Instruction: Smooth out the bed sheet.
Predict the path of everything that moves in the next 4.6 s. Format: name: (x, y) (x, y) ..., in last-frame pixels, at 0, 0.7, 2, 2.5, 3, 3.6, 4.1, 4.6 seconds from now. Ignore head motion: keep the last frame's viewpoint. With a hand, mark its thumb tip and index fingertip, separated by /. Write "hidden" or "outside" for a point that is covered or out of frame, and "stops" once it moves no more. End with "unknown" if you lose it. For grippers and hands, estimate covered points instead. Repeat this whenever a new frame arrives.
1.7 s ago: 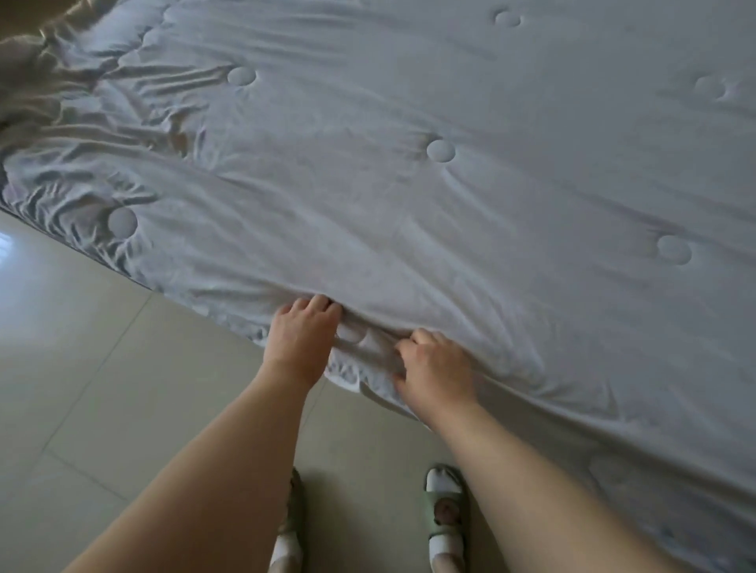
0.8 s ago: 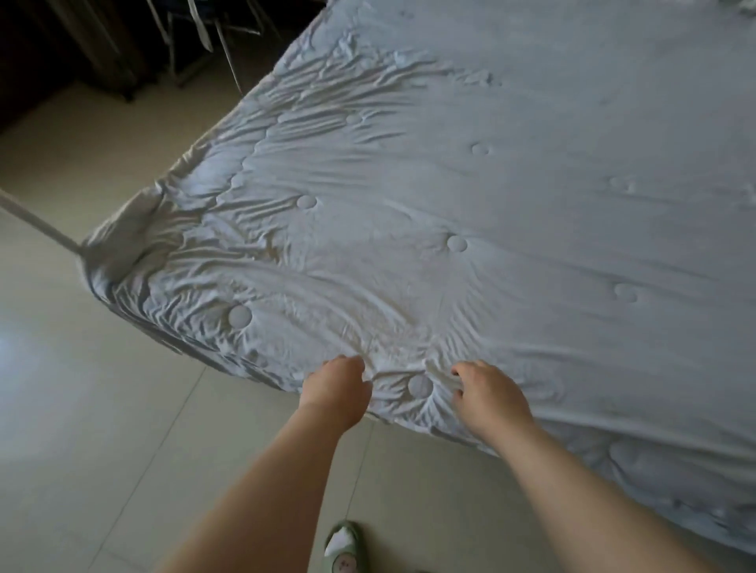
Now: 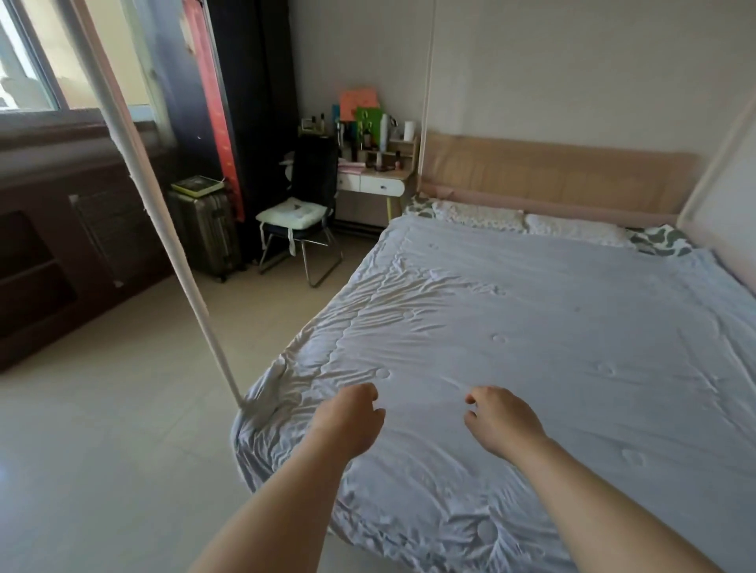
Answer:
light gray quilted bed sheet: (549, 343) (549, 343) (379, 358) (373, 347) (558, 366) stops
left hand: (381, 403)/(375, 392) (255, 349)/(259, 347) (253, 432)/(249, 433) (217, 426)/(216, 421) (168, 360)/(177, 358) (91, 264)/(109, 262) (117, 207)/(132, 208) (217, 169)/(222, 174)
right hand: (470, 405)/(469, 400) (331, 354)/(338, 356) (292, 440)/(292, 444) (279, 445)/(277, 453) (204, 379)/(201, 388) (85, 282)/(70, 289) (129, 220)/(115, 222) (237, 188)/(231, 191)

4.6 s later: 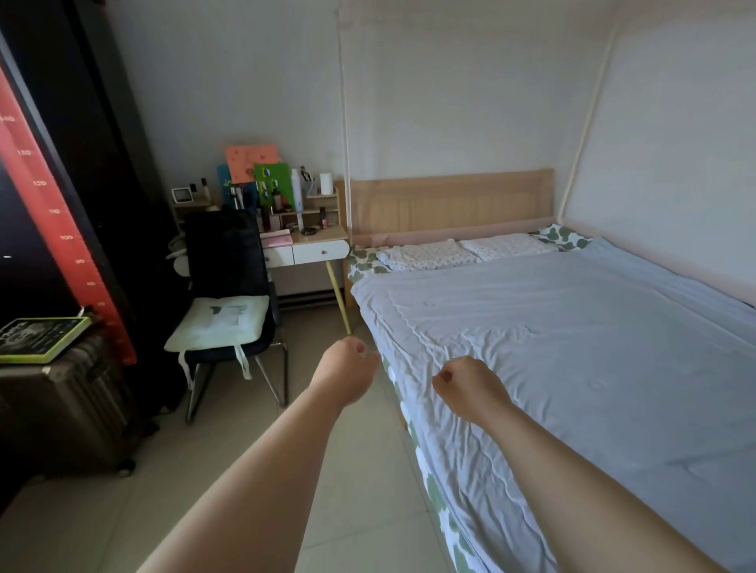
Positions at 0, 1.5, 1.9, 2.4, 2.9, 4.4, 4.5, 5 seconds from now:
light gray quilted bed sheet: (579, 366) (579, 366) (579, 366) (579, 366) (444, 315) (425, 277) stops
left hand: (371, 353)/(363, 355) (374, 236)/(373, 239) (393, 254)/(394, 257) (388, 305)/(393, 307) (386, 325)/(383, 327) (375, 272)/(371, 277) (375, 275)/(370, 278) (364, 286)/(365, 286)
right hand: (443, 378)/(455, 391) (401, 247)/(400, 250) (412, 269)/(412, 275) (393, 319)/(399, 321) (390, 345)/(392, 344) (382, 286)/(384, 289) (381, 287)/(384, 290) (383, 293)/(386, 296)

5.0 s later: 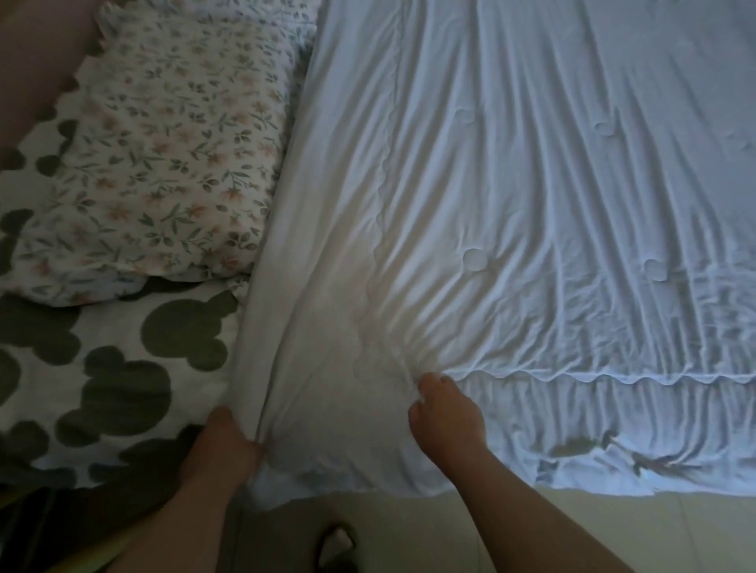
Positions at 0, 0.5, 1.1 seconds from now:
light gray quilted bed sheet: (508, 225) (514, 239) (542, 220)
left hand: (271, 439)/(245, 425) (291, 428)/(232, 394) (412, 431)/(328, 398)
right hand: (421, 393)/(419, 382) (472, 438)/(491, 438) (570, 457)/(574, 460)

